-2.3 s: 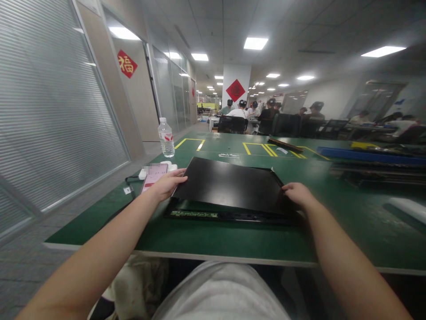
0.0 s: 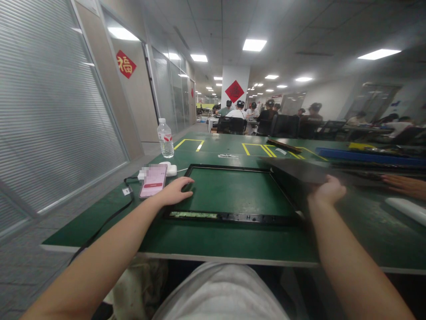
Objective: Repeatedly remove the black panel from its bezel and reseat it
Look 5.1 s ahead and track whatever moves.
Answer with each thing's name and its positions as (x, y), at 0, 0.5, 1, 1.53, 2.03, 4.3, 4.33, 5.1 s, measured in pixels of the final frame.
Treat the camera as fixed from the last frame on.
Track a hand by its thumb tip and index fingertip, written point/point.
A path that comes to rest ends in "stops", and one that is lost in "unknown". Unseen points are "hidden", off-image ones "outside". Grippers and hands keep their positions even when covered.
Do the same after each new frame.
thin black display panel: hidden (304, 174) (304, 174) (303, 175) (303, 175) (253, 164) (253, 164) (241, 168)
left hand: (194, 194)/(196, 184) (193, 195)/(196, 185) (193, 195)/(196, 185) (194, 195)/(196, 187) (196, 195)/(197, 188) (180, 163)/(190, 168) (179, 162)/(189, 167) (179, 164)/(183, 157)

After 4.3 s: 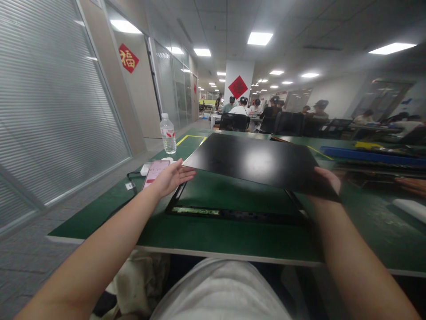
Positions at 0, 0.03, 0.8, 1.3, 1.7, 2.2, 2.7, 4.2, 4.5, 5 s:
thin black display panel: (256, 162) (256, 162) (244, 165) (227, 170) (228, 173) (230, 175) (231, 176) (233, 179) stops
left hand: (182, 159)/(192, 164) (181, 158)/(192, 163) (182, 160)/(186, 153) (174, 160)/(181, 152) (180, 164)/(186, 154) (185, 168)/(190, 159) (187, 169)/(190, 162) (191, 175)/(194, 168) (191, 176)/(195, 169) (191, 178)/(195, 173)
right hand: (314, 169)/(311, 163) (314, 169)/(310, 163) (298, 172)/(294, 169) (283, 182)/(279, 181) (287, 182)/(284, 178) (288, 182)/(286, 180) (287, 179)/(287, 179) (289, 184)/(287, 184) stops

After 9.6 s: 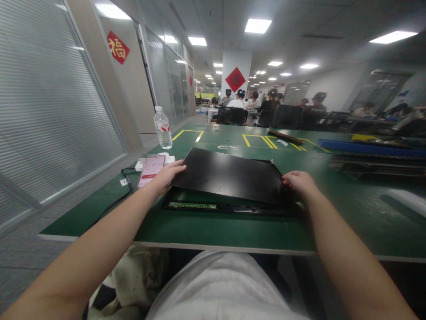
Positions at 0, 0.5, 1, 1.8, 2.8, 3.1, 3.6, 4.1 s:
left hand: (188, 169)/(191, 161) (191, 174)/(190, 169) (190, 177)/(188, 179) (189, 180)/(187, 177) (192, 184)/(188, 172) (195, 191)/(194, 174) (191, 200)/(200, 182) (190, 200)/(201, 183)

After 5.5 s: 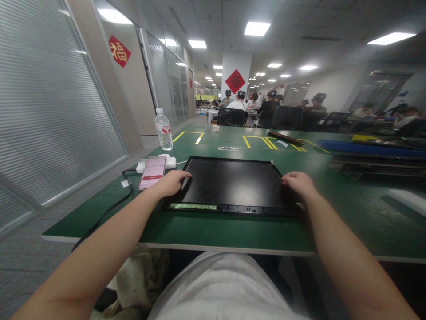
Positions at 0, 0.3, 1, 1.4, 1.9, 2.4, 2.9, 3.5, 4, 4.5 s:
left hand: (180, 182)/(193, 178) (178, 183)/(192, 179) (177, 183)/(189, 179) (177, 183)/(189, 172) (182, 186)/(190, 170) (179, 184)/(189, 172) (179, 182)/(189, 175) (182, 180)/(190, 168) (187, 172)/(186, 165) (191, 175)/(189, 168)

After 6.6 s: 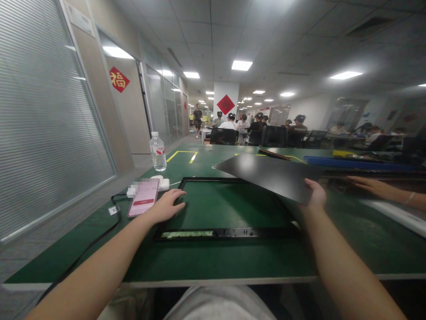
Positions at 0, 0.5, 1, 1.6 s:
thin black display panel: (270, 174) (299, 180) (300, 182) (297, 184)
right hand: (303, 181)/(304, 181) (319, 185)/(324, 183) (317, 189)/(322, 184) (307, 192)/(313, 189)

